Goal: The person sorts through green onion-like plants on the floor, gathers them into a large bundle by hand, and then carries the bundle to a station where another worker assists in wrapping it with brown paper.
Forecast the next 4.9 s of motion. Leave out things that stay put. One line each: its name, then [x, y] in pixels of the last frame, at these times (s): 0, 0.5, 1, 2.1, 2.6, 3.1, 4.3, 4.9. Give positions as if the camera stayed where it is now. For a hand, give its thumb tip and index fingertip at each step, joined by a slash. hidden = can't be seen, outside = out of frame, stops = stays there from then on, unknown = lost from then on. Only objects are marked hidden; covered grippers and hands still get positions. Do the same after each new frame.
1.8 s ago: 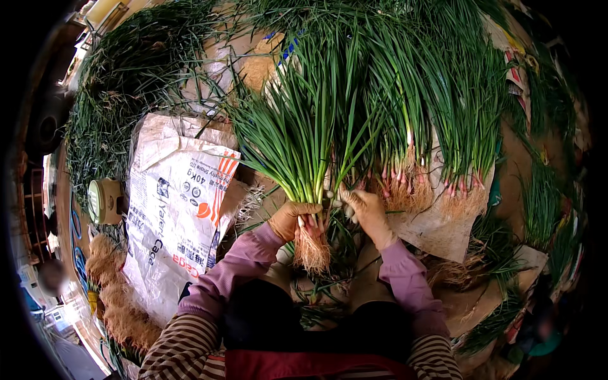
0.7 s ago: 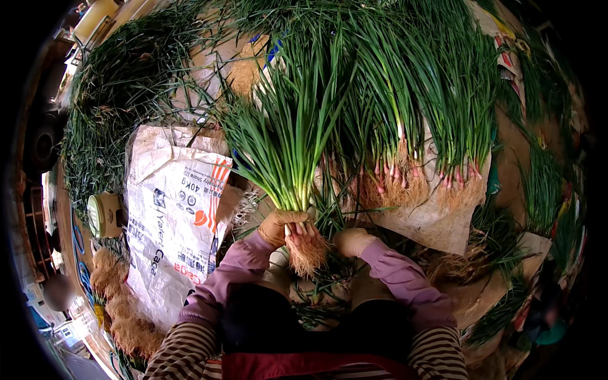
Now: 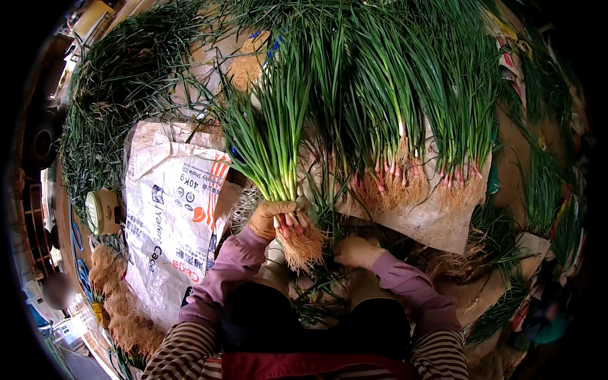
large bunch of green onions: [274, 154] [285, 158] [294, 159] [289, 158] [292, 156] [288, 158] [301, 153] [293, 156]
left hand: [291, 205]/[299, 201] [308, 211]/[320, 210] [312, 217]/[319, 227] [312, 209]/[316, 226] [309, 205]/[318, 217] [307, 209]/[312, 227] [312, 205]/[323, 217] [305, 219]/[314, 211]
right hand: [333, 258]/[339, 252] [344, 212]/[344, 216] [322, 206]/[327, 202] [353, 153]/[354, 163] [340, 220]/[342, 221] [342, 162]/[343, 167] [348, 208]/[345, 206] [401, 166]/[403, 169]

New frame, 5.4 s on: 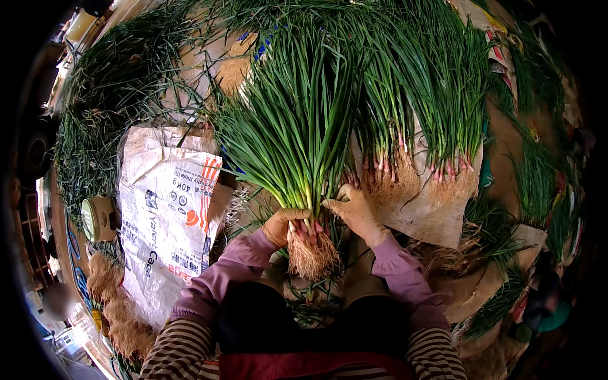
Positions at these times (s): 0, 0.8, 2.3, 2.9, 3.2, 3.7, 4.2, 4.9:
left hand: [308, 211]/[315, 224] [301, 211]/[314, 217] [302, 210]/[313, 222] [303, 212]/[315, 225] [298, 214]/[309, 225] [300, 212]/[313, 223] [298, 210]/[310, 224] [286, 219]/[298, 229]
right hand: [329, 202]/[335, 200] [370, 181]/[378, 177] [340, 194]/[334, 200] [335, 201]/[336, 179] [338, 201]/[339, 200] [383, 135]/[389, 134] [321, 198]/[322, 199] [359, 184]/[359, 168]

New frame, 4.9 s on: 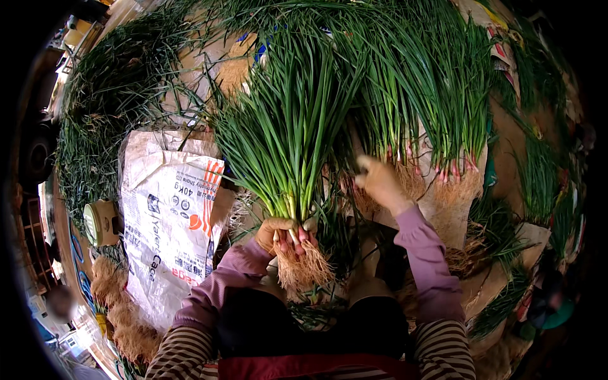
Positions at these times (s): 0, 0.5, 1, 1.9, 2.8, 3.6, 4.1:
small clump of green onions: hidden hidden hidden [368, 136] [416, 156] hidden hidden
left hand: [289, 222]/[302, 232] [280, 233]/[301, 219] [291, 224]/[307, 216] [298, 219]/[313, 222] [287, 222]/[309, 213] [299, 224]/[314, 236] [296, 225]/[314, 226]
right hand: [362, 185]/[362, 168] [396, 117]/[395, 120] [399, 158]/[403, 158] [366, 166]/[367, 170] [445, 205]/[450, 199] [351, 203]/[356, 181] [363, 201]/[357, 205]

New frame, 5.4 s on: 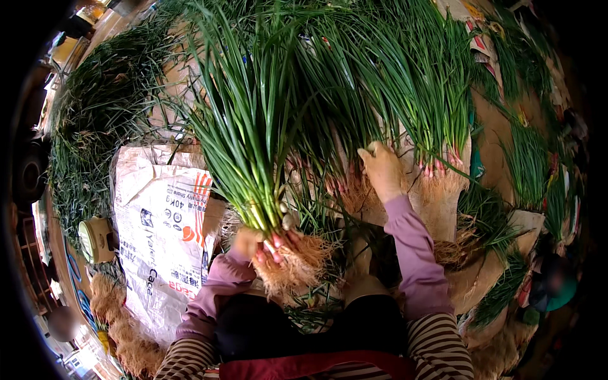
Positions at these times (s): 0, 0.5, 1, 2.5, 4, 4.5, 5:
large bunch of green onions: [249, 157] [279, 169] [273, 170] [266, 172] [274, 172] [250, 177] [272, 170]
green onion plant: hidden [374, 125] [378, 148] hidden hidden hidden hidden
left hand: [266, 236]/[284, 208] [287, 224]/[302, 235] [283, 224]/[299, 233] [274, 233]/[296, 218] [277, 226]/[293, 230] [261, 235]/[284, 211] [277, 223]/[296, 231]
right hand: [361, 153]/[370, 155] [327, 194]/[325, 195] [380, 174]/[378, 175] [336, 178]/[345, 180] [322, 199]/[323, 208] [338, 192]/[347, 191] [309, 203]/[317, 199]

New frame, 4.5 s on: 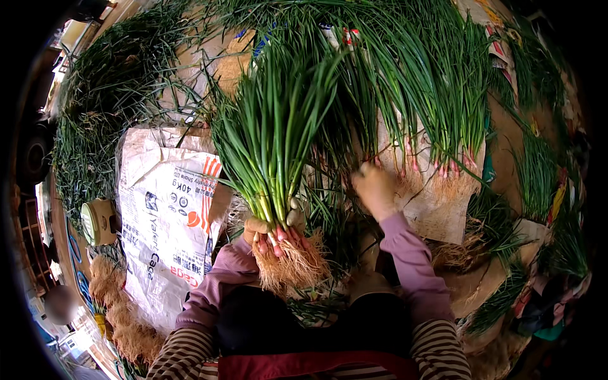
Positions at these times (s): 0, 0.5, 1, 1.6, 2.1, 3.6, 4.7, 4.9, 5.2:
large bunch of green onions: [272, 161] [294, 157] [296, 156] [287, 157] [294, 159] [281, 160] [293, 135] [292, 156] [260, 150]
green onion plant: [369, 125] [369, 125] [369, 125] [369, 133] [328, 157] hidden hidden hidden hidden
left hand: [278, 223]/[305, 200] [295, 212]/[314, 222] [288, 215]/[305, 218] [286, 215]/[302, 221] [295, 215]/[310, 222] [274, 220]/[292, 226] [282, 207]/[299, 207] [270, 213]/[292, 213] [263, 222]/[285, 222]
right hand: [357, 185]/[366, 185] [330, 193]/[338, 190] [334, 196]/[334, 200] [362, 186]/[367, 189] [326, 204]/[336, 209] [340, 224]/[345, 220] [325, 188]/[331, 189] [345, 199]/[344, 199] [350, 211]/[354, 211]

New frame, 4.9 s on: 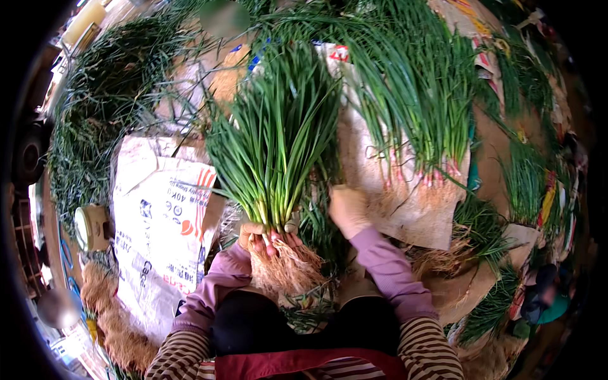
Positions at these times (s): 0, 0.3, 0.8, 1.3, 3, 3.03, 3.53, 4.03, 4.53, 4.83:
large bunch of green onions: [274, 169] [243, 164] [266, 170] [262, 169] [273, 170] stops
green onion plant: hidden [326, 152] [320, 172] hidden hidden hidden hidden hidden hidden hidden
green onion plant: [382, 138] [382, 138] [382, 138] [382, 138] [382, 138] [382, 138] [382, 138] [382, 138] [391, 135] [345, 165]
left hand: [256, 225]/[276, 224] [248, 233]/[270, 233] [267, 225]/[286, 230] [258, 237]/[286, 223] [275, 228]/[291, 232] [273, 226]/[289, 232] [272, 230]/[288, 230] [273, 231]/[291, 228] [268, 235]/[294, 229] [274, 230]/[288, 238]
right hand: [327, 208]/[327, 208] [333, 220]/[337, 220] [320, 195]/[321, 202] [336, 202]/[340, 207] [325, 184]/[328, 199] [324, 176]/[326, 190] [321, 211]/[317, 213] [330, 245]/[333, 242] [388, 165]/[384, 168] [346, 203]/[339, 210]

